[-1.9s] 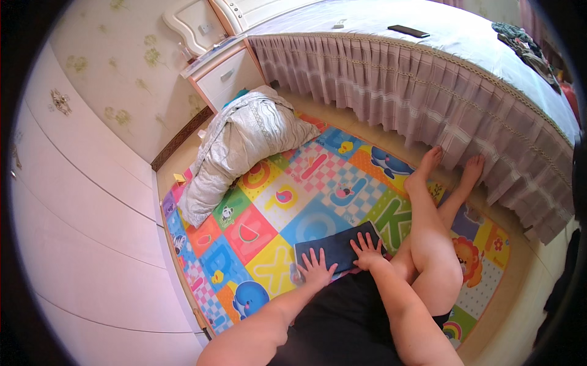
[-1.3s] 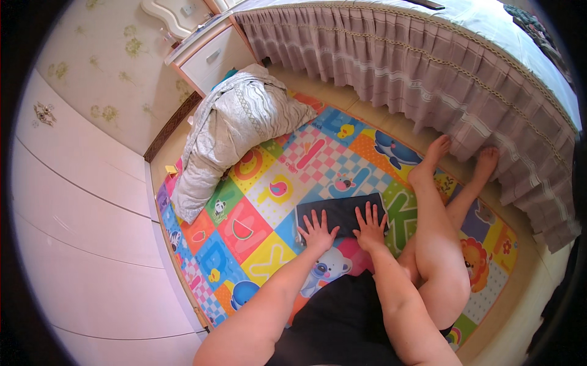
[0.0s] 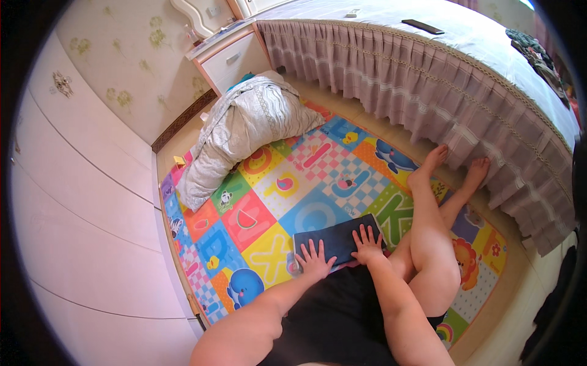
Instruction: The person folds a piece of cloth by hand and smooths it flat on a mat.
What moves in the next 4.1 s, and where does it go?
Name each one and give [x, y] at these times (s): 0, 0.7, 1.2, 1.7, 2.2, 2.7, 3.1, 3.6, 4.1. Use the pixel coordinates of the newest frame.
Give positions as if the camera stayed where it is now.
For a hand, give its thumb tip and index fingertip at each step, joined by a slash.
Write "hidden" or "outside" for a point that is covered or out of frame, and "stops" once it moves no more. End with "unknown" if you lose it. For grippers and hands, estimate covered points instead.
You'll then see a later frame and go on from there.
folded dark blue cloth: [338, 241] [340, 231] [342, 224] [339, 225] [335, 225] [338, 209] [336, 225] [333, 245] [334, 230]

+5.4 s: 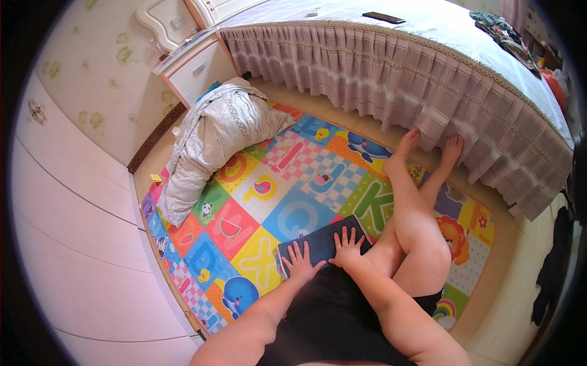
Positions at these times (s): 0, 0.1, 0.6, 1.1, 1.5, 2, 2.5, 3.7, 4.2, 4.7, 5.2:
folded dark blue cloth: [323, 242] [324, 242] [321, 223] [322, 210] [324, 223] [325, 240] hidden hidden [324, 242] [325, 215] [327, 215]

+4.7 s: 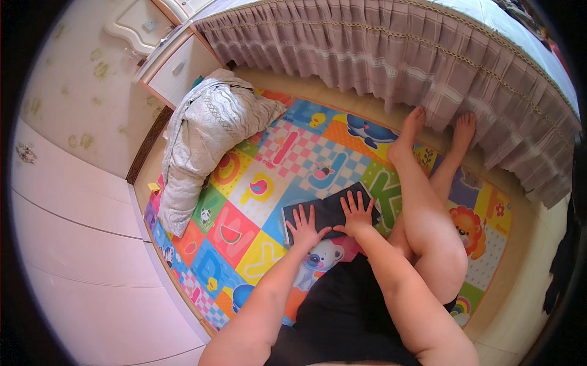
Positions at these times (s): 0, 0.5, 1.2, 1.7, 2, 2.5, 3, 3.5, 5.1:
folded dark blue cloth: [329, 211] [332, 210] [332, 244] [331, 229] [330, 222] [330, 210] [331, 233] [327, 246] [330, 242]
right hand: [336, 231]/[345, 200] [337, 229]/[348, 200] [338, 261]/[348, 229] [338, 246]/[346, 217] unknown

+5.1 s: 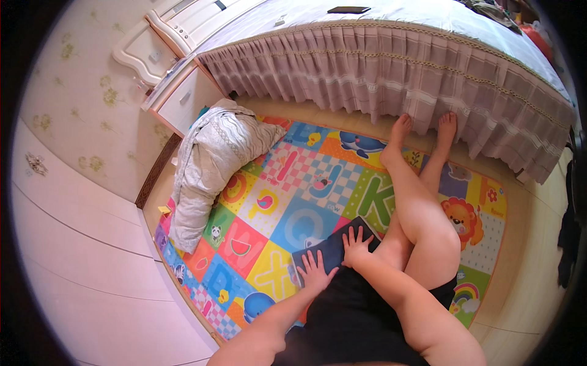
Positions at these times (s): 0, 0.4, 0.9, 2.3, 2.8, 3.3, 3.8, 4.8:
folded dark blue cloth: [333, 248] [332, 242] [329, 217] [326, 238] [328, 241] [330, 245] [332, 249] [322, 216]
right hand: [344, 257]/[347, 233] [341, 258]/[342, 230] [338, 229]/[341, 209] [342, 248]/[337, 222] unknown

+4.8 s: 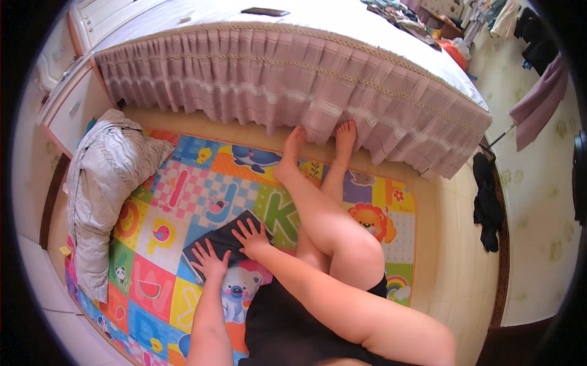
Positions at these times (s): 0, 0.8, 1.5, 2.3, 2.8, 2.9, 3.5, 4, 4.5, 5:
folded dark blue cloth: [225, 240] [244, 273] [241, 272] [238, 270] [235, 276] [235, 268] [216, 237] [228, 259] [243, 282] [223, 256]
right hand: [242, 254]/[234, 232] [262, 281]/[247, 259] unknown

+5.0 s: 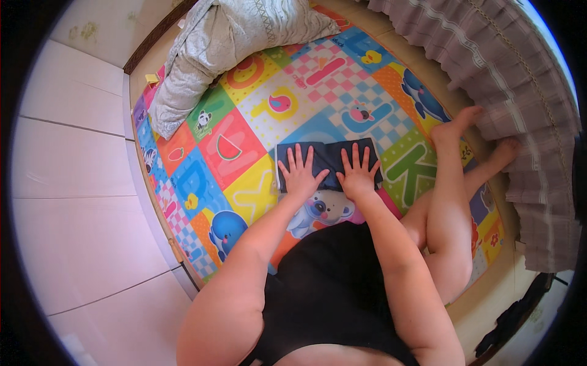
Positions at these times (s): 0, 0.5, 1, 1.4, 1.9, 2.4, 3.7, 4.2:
folded dark blue cloth: [327, 164] [325, 131] [312, 170] [310, 203] [309, 177] [310, 143] [327, 177] [335, 138]
left hand: [326, 174]/[309, 149] [324, 139]/[309, 113] unknown
right hand: [339, 172]/[344, 148] [336, 143]/[343, 122] [326, 184]/[330, 159] [324, 216]/[324, 190] [322, 189]/[324, 165] [321, 155]/[324, 133] unknown

